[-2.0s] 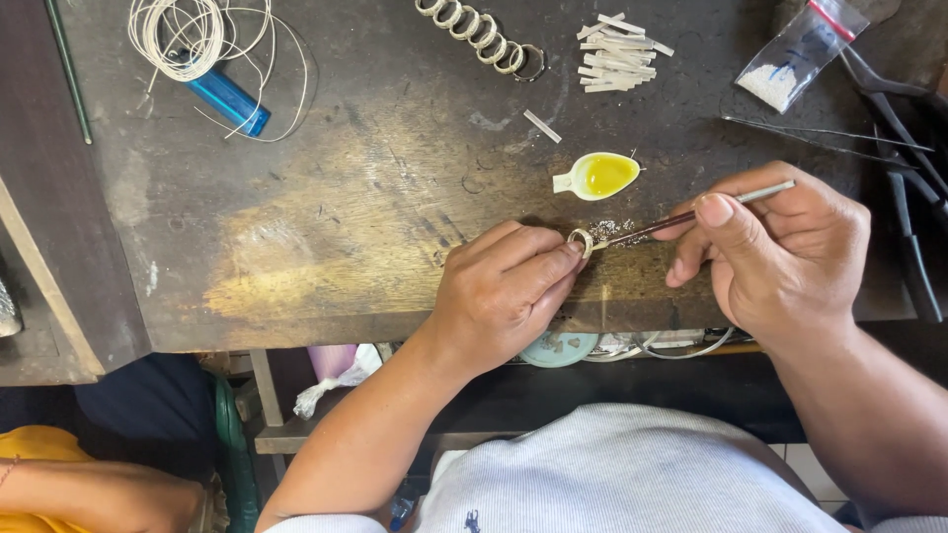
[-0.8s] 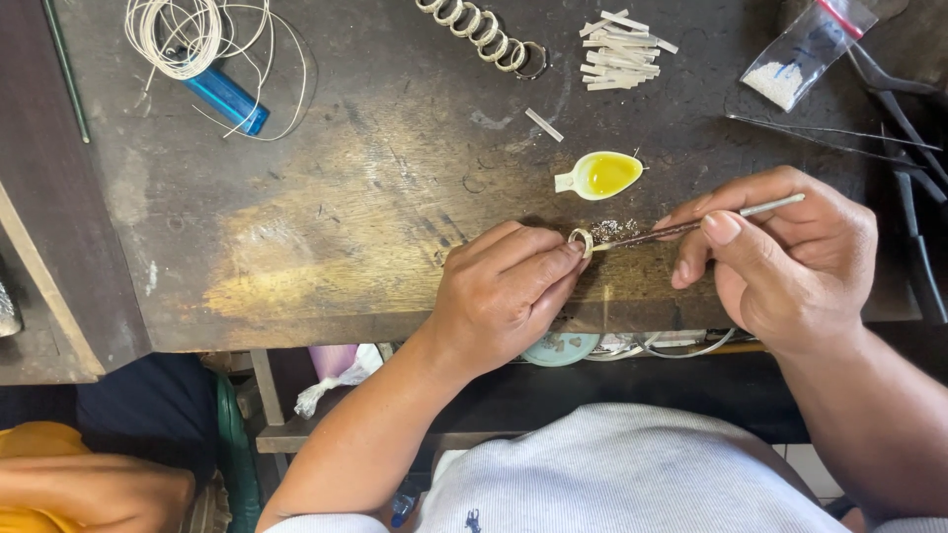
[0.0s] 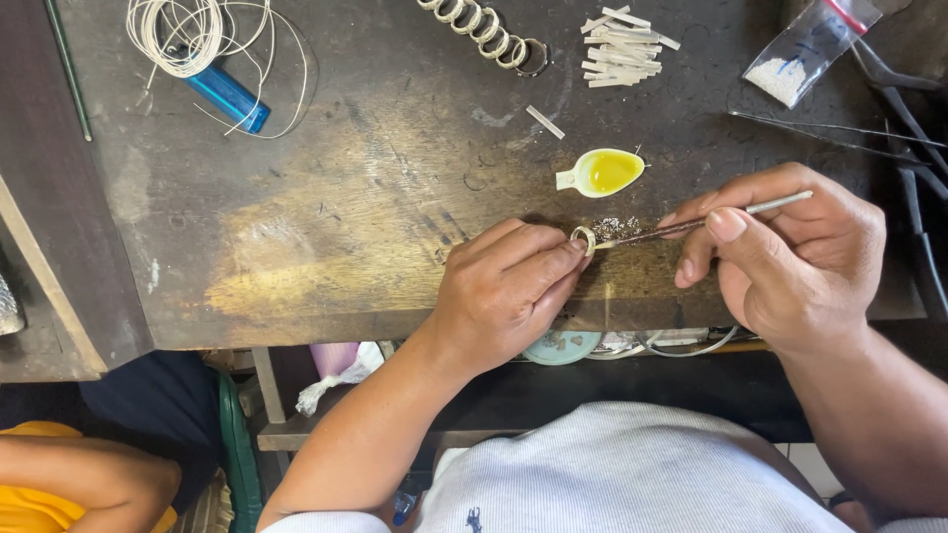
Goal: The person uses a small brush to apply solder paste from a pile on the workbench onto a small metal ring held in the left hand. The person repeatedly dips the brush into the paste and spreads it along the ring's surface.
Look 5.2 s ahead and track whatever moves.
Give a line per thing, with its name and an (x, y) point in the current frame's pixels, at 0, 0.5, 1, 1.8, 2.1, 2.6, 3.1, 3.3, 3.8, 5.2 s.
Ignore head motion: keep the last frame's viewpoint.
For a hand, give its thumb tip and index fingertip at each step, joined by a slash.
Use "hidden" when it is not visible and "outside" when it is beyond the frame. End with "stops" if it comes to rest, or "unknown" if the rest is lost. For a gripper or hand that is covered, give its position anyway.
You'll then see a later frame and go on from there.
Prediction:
thin brown brush with white end: (702, 221) (701, 222) (700, 223) (704, 221) (706, 222) (727, 207) (724, 195) (736, 209) (710, 224) (711, 227)
right hand: (713, 213)/(709, 212) (712, 214)/(708, 213) (709, 216)/(703, 212) (714, 211)/(710, 211) (713, 213)/(711, 213) (735, 191)/(733, 199) (721, 179)/(719, 190) (744, 196)/(742, 200) (723, 221)/(715, 211) (721, 220)/(715, 214)

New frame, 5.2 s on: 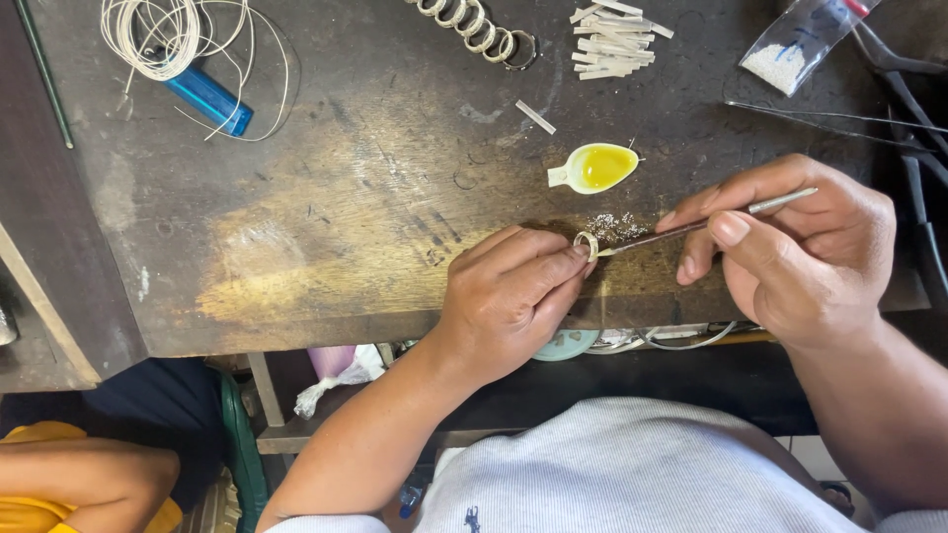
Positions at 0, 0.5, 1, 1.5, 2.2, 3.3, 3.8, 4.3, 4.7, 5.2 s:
small silver ring: (587, 247) (576, 240) (575, 249) (564, 226) (581, 228) stops
thin brown brush with white end: (707, 224) (743, 185) (732, 191) (733, 187) (704, 204) stops
left hand: (590, 259)/(585, 257) (577, 254)/(572, 253) (577, 264)/(574, 268) (568, 241)/(565, 242) (578, 239)/(579, 239) stops
right hand: (716, 217)/(710, 210) (757, 176)/(756, 183) (744, 177)/(741, 188) (747, 176)/(745, 184) (716, 200)/(708, 193) (722, 197)/(710, 193) (717, 200)/(713, 195) (713, 203)/(709, 197) (720, 197)/(712, 196) (724, 195)/(713, 194)

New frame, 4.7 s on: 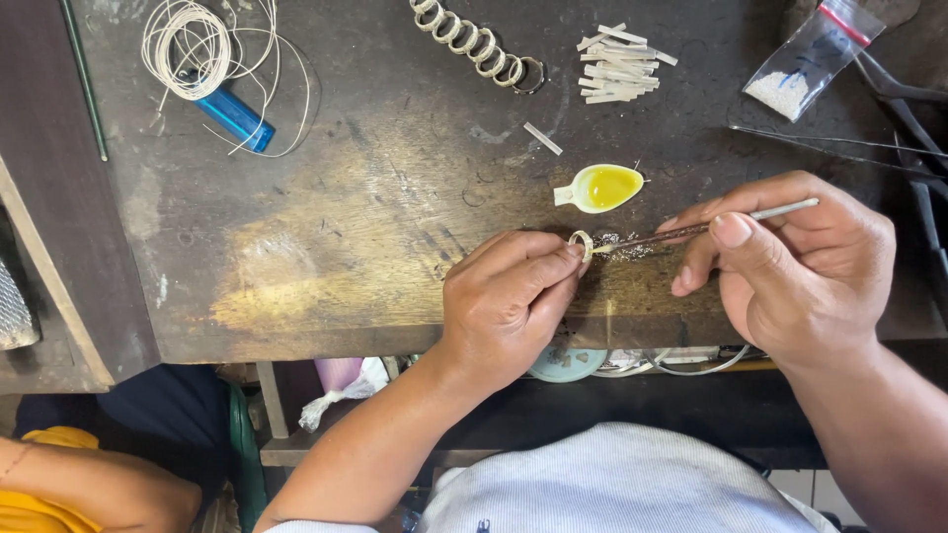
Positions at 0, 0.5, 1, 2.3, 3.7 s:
small silver ring: (581, 246) (582, 247) (585, 248) (582, 291) (569, 253)
thin brown brush with white end: (705, 227) (708, 225) (706, 230) (732, 208) (730, 209)
left hand: (578, 257)/(579, 257) (579, 259)/(580, 258) (583, 258)/(582, 262) (578, 305)/(580, 311) (556, 265)/(559, 249)
right hand: (718, 218)/(711, 218) (722, 217)/(712, 216) (715, 223)/(703, 221) (751, 192)/(744, 206) (745, 196)/(736, 205)

